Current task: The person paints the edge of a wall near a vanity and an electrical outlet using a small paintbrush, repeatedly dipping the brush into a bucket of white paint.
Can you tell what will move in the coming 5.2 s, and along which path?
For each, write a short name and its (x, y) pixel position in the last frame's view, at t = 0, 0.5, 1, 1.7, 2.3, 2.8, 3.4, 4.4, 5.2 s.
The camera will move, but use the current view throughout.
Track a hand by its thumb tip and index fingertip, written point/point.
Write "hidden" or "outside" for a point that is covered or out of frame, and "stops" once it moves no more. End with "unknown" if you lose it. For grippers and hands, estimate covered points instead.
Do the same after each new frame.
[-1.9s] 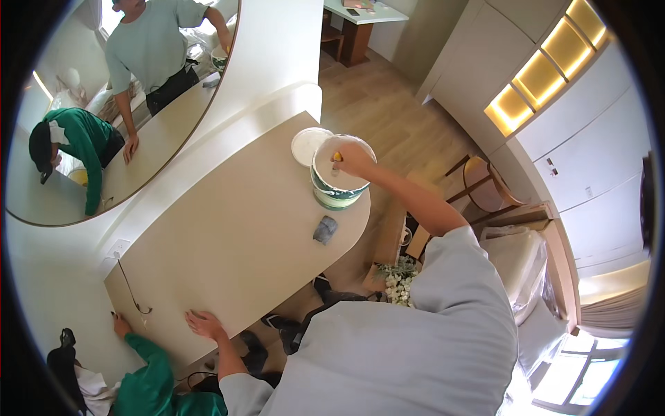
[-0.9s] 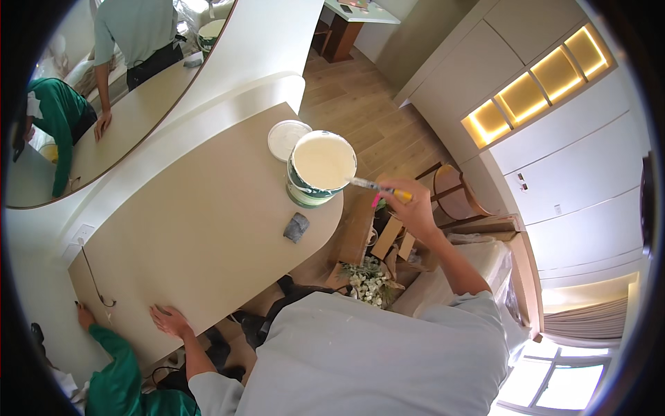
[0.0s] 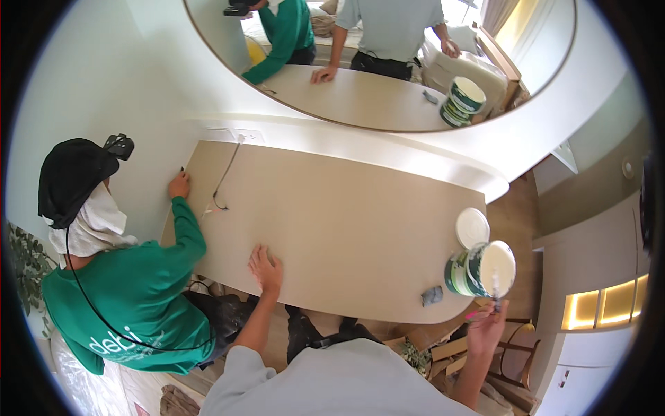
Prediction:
small paintbrush with yellow handle: (496, 295) (328, 179) (284, 153) (283, 153) (283, 150) (277, 147) (268, 143) (274, 142) (277, 152)
left hand: (272, 257)/(264, 246) (262, 178)/(259, 175) (265, 173)/(265, 173) stops
right hand: (506, 302)/(496, 299) (333, 183)/(330, 180) (290, 162)/(283, 152) (288, 162)/(280, 154) (288, 161)/(280, 152) (281, 154)/(274, 146) (274, 149)/(264, 142) (279, 151)/(269, 143) (282, 159)/(274, 152)

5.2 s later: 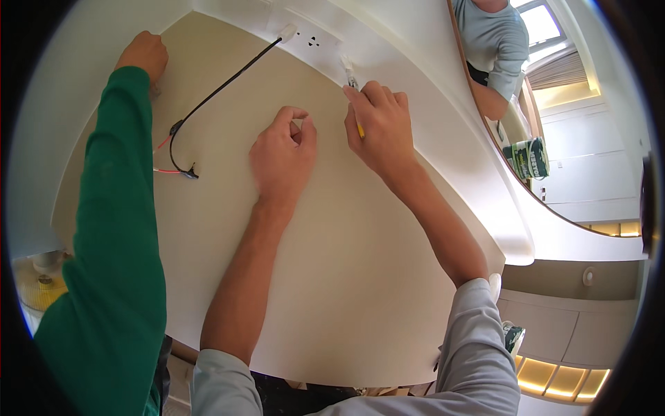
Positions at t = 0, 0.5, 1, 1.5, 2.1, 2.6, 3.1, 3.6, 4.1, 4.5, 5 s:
small paintbrush with yellow handle: (354, 96) (347, 106) (346, 102) (354, 96) (366, 86) (388, 82) (392, 91) (372, 106) (358, 107) (366, 100) (383, 86)
right hand: (355, 113)/(351, 93) (354, 123)/(348, 112) (354, 123)/(352, 120) (358, 118)/(353, 105) (366, 105)/(361, 84) (387, 100)/(381, 79) (389, 107)/(385, 86) (370, 123)/(363, 105) (363, 129)/(355, 110) (368, 120)/(362, 101) (384, 105)/(375, 87)

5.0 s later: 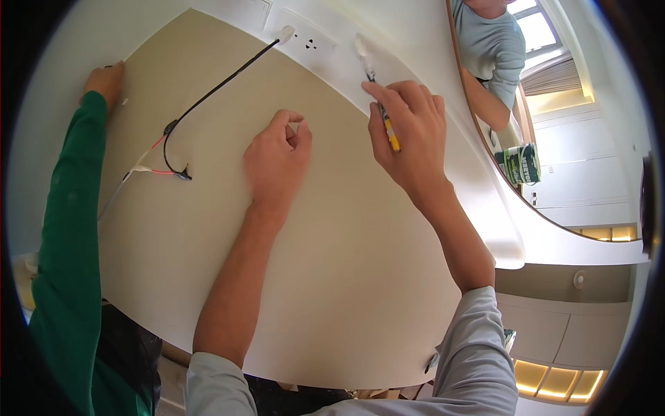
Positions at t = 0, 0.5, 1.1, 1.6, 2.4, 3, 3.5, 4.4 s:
small paintbrush with yellow handle: (376, 89) (343, 105) (336, 103) (368, 100) outside (507, 349) (497, 360) (498, 392)
left hand: (302, 129)/(298, 127) (303, 127)/(299, 127) (304, 127)/(300, 127) (304, 127)/(298, 126) (293, 154)/(289, 134) (288, 308)/(281, 283) (278, 310)/(273, 289) (281, 308)/(271, 284)
right hand: (376, 109)/(368, 90) (350, 117)/(346, 104) (352, 112)/(351, 118) (372, 118)/(370, 97) outside (510, 348)/(506, 345) (497, 361)/(496, 357) (498, 395)/(499, 391)

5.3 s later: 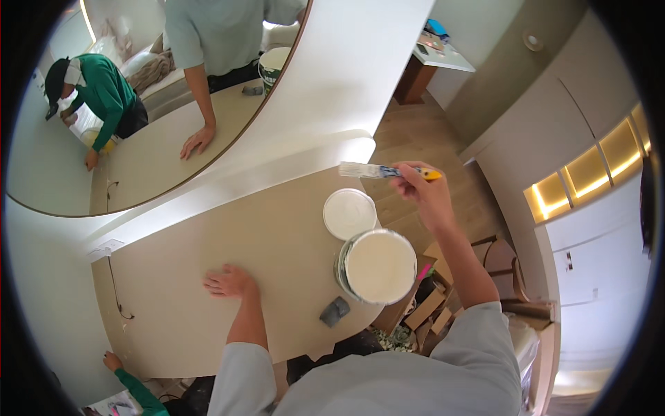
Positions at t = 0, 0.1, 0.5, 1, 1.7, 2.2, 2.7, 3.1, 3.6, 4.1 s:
small paintbrush with yellow handle: (391, 172) (370, 155) (318, 140) (318, 140) (362, 140) (309, 158) (304, 159) (298, 159) (308, 154) (320, 152)
right hand: (403, 166)/(395, 168) (374, 147)/(368, 151) (318, 134)/(315, 139) (317, 134)/(315, 139) (358, 139)/(360, 136) (308, 161)/(306, 154) (302, 162)/(300, 153) (297, 163)/(296, 157) (307, 158)/(308, 152) (319, 155)/(318, 149)

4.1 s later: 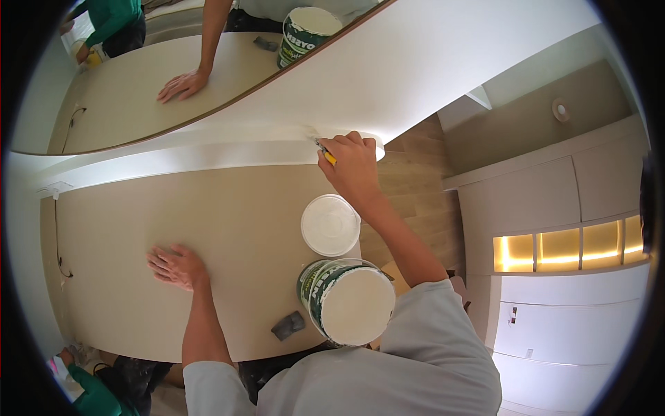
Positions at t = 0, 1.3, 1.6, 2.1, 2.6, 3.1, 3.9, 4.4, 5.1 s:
small paintbrush with yellow handle: (324, 151) (388, 150) (332, 140) (335, 133) (361, 140) (406, 148) (273, 160) (250, 151) (291, 142)
right hand: (322, 155)/(323, 146) (386, 153)/(386, 146) (336, 132)/(325, 135) (331, 127)/(322, 130) (362, 134)/(355, 137) (411, 144)/(405, 145) (272, 166)/(269, 150) (249, 158)/(248, 144) (287, 149)/(293, 139)

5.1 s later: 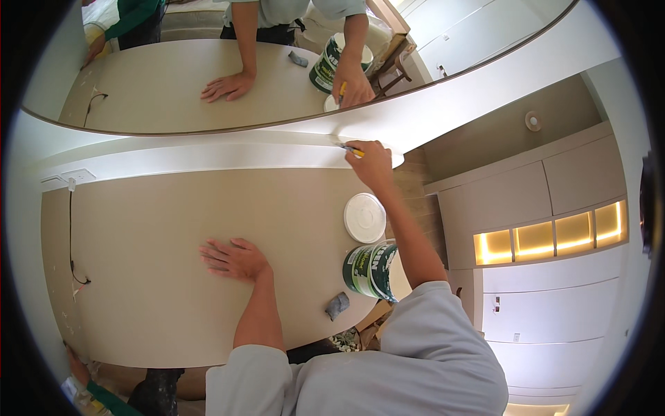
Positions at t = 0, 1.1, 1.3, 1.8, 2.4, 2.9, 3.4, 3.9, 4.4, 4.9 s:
small paintbrush with yellow handle: (349, 149) (394, 155) (352, 152) (349, 147) (363, 146) (404, 155) (418, 161) (363, 146) (379, 151) (418, 256)
right hand: (347, 154)/(349, 147) (389, 158)/(389, 151) (350, 157)/(348, 149) (353, 143)/(344, 145) (369, 141)/(362, 143) (410, 152)/(402, 153) (422, 160)/(418, 161) (361, 145)/(360, 152) (380, 148)/(372, 151) (422, 257)/(420, 254)

